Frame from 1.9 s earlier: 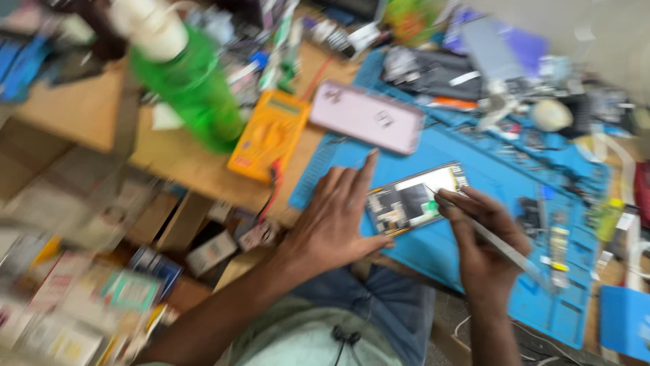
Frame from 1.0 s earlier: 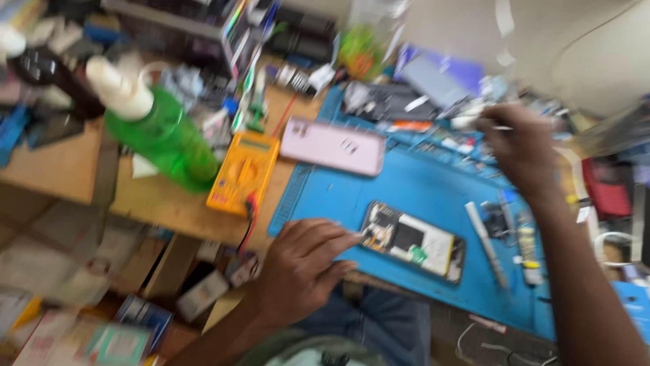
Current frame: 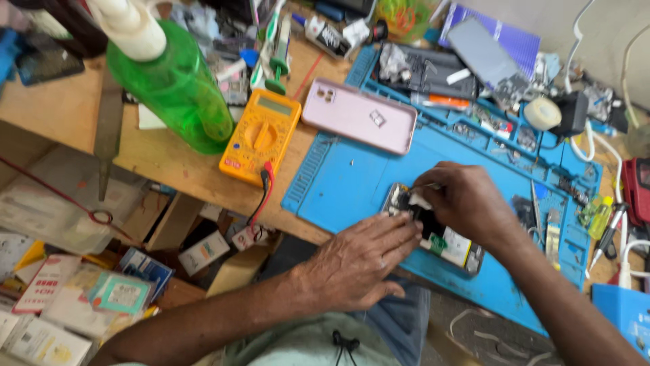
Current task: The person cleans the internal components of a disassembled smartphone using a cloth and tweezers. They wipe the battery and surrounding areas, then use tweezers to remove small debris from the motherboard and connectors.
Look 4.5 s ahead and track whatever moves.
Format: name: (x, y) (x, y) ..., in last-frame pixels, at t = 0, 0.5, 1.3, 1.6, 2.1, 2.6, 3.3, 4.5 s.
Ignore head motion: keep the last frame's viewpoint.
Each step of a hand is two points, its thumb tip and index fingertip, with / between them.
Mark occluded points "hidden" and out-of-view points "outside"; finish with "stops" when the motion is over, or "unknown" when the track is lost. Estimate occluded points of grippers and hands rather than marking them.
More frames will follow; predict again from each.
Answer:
small white cleaning cloth: (418, 199) (404, 190) (408, 200) (396, 194) (421, 168) (392, 195) (400, 193) (436, 204)
left hand: (395, 298)/(416, 236) (396, 301)/(417, 237) (396, 305)/(413, 237) (393, 305)/(413, 239) (391, 305)/(411, 241) (392, 308)/(411, 241) (390, 310)/(410, 240) (400, 310)/(422, 242)
right hand: (420, 192)/(416, 188) (415, 189)/(413, 186) (409, 190)/(406, 186) (403, 192)/(394, 184) (422, 164)/(417, 157) (401, 188)/(399, 184) (411, 180)/(418, 177) (444, 199)/(440, 191)

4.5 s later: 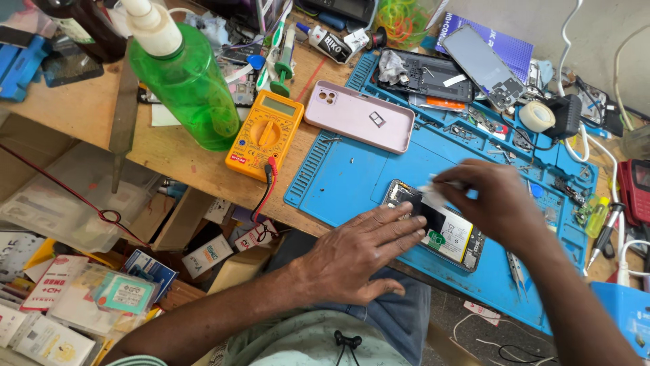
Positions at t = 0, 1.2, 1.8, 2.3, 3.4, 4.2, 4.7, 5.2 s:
small white cleaning cloth: (432, 192) (423, 201) (420, 200) (425, 203) (474, 241) (444, 233) (210, 41) (160, 19)
left hand: (399, 297)/(419, 230) (399, 243)/(406, 172) (398, 244)/(407, 175) (399, 246)/(409, 175) (436, 273)/(458, 219) (301, 238)/(276, 212) (249, 134)/(146, 44) (242, 98)/(127, 12)
right hand: (440, 190)/(436, 182) (418, 195)/(423, 190) (420, 200)/(426, 194) (428, 201)/(431, 194) (493, 246)/(493, 237) (466, 223)/(451, 210) (219, 34)/(215, 9) (173, 24)/(166, 4)

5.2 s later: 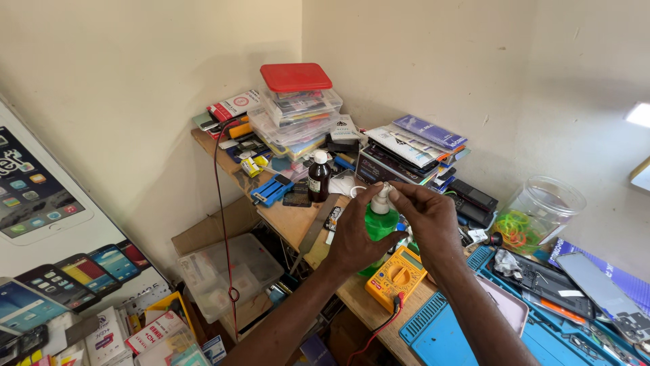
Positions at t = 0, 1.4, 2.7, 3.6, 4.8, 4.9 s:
small white cleaning cloth: (385, 191) (545, 324) outside outside outside outside
left hand: (404, 236)/(379, 186) outside/(470, 340) outside outside outside outside
right hand: (392, 195)/(388, 186) (546, 323)/(540, 312) outside outside outside outside

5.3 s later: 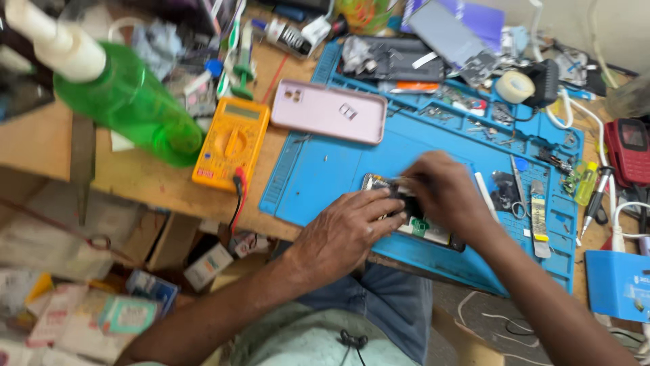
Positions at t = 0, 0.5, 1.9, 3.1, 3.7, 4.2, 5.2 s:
opened smartphone with exposed battery: (414, 215) (424, 211) (438, 210) (437, 212) (438, 214) (438, 213) (428, 213)
small white cleaning cloth: (402, 186) hidden (471, 217) (472, 203) (468, 203) (449, 193) (472, 192)
left hand: (373, 237)/(399, 219) (378, 232)/(406, 215) (417, 241)/(432, 205) (417, 245)/(430, 207) (413, 245)/(428, 207) (414, 242)/(430, 205) (385, 243)/(401, 148)
right hand: (403, 182)/(409, 179) (430, 190)/(438, 186) (475, 217)/(481, 225) (474, 207)/(481, 216) (463, 202)/(471, 202) (459, 197)/(467, 194) (474, 187)/(477, 188)

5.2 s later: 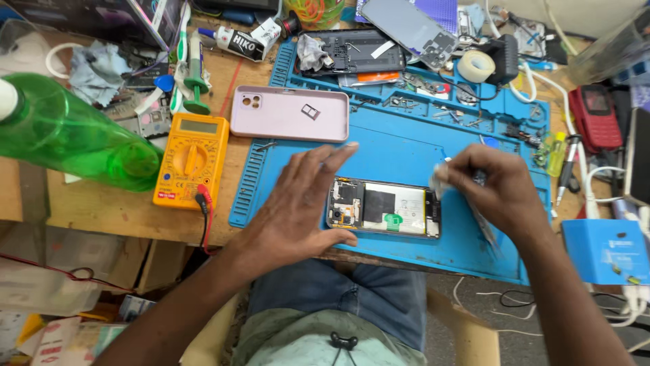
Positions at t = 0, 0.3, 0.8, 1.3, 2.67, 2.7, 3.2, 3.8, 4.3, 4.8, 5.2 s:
opened smartphone with exposed battery: (384, 208) (377, 210) (373, 213) (372, 213) (379, 192) (377, 189) (539, 157) (526, 211) (376, 193) (372, 201) (373, 197)
small white cleaning cloth: (439, 178) (395, 183) (372, 178) (413, 180) (396, 227) (391, 226) hidden hidden (379, 235) (424, 214) (394, 190)
left hand: (354, 241)/(352, 145) (333, 244)/(324, 151) (327, 243)/(318, 146) (326, 235)/(320, 142) (276, 227)/(271, 178) (264, 224)/(258, 176) (234, 218)/(213, 191) (287, 230)/(283, 199) (368, 225)/(360, 176) (367, 225)/(361, 167) (387, 242)/(388, 166)
right hand: (440, 173)/(443, 173) (393, 184)/(398, 180) (362, 180)/(371, 174) (423, 180)/(427, 173) (377, 229)/(393, 215) (378, 227)/(395, 214) (534, 245)/(543, 246) (478, 239)/(499, 230) (364, 240)/(383, 227) (423, 225)/(425, 204) (397, 197)/(400, 192)

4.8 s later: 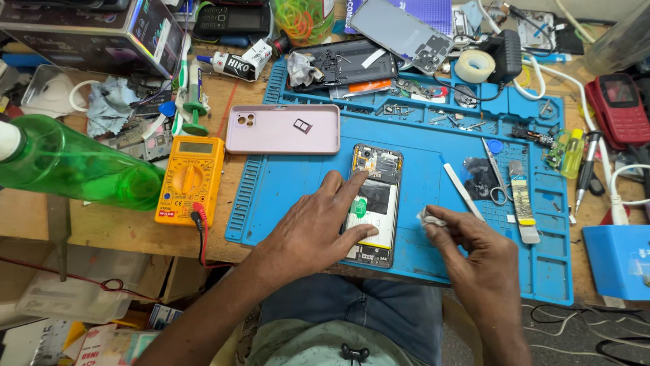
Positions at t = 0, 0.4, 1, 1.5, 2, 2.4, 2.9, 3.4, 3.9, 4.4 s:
opened smartphone with exposed battery: (373, 206) (372, 202) (377, 200) (374, 206) (380, 208) (366, 190) (364, 186) stops
small white cleaning cloth: (431, 219) (399, 195) (402, 161) (403, 164) (449, 164) (423, 189) (418, 185) (412, 168) (399, 149) (397, 147)
left hand: (368, 231)/(360, 173) (389, 247)/(386, 170) (391, 248)/(381, 177) (391, 251)/(381, 177) (400, 248)/(387, 171) (374, 223)/(388, 185) (374, 215)/(389, 181) (374, 213)/(390, 179) (375, 216)/(389, 183) (373, 218)/(388, 184)
right hand: (429, 230)/(431, 208) (401, 202)/(405, 196) (399, 157)/(408, 166) (402, 149)/(412, 155) (452, 170)/(454, 157) (426, 194)/(433, 186) (416, 182)/(426, 183) (410, 167)/(425, 172) (400, 154)/(414, 158) (398, 153)/(411, 158)

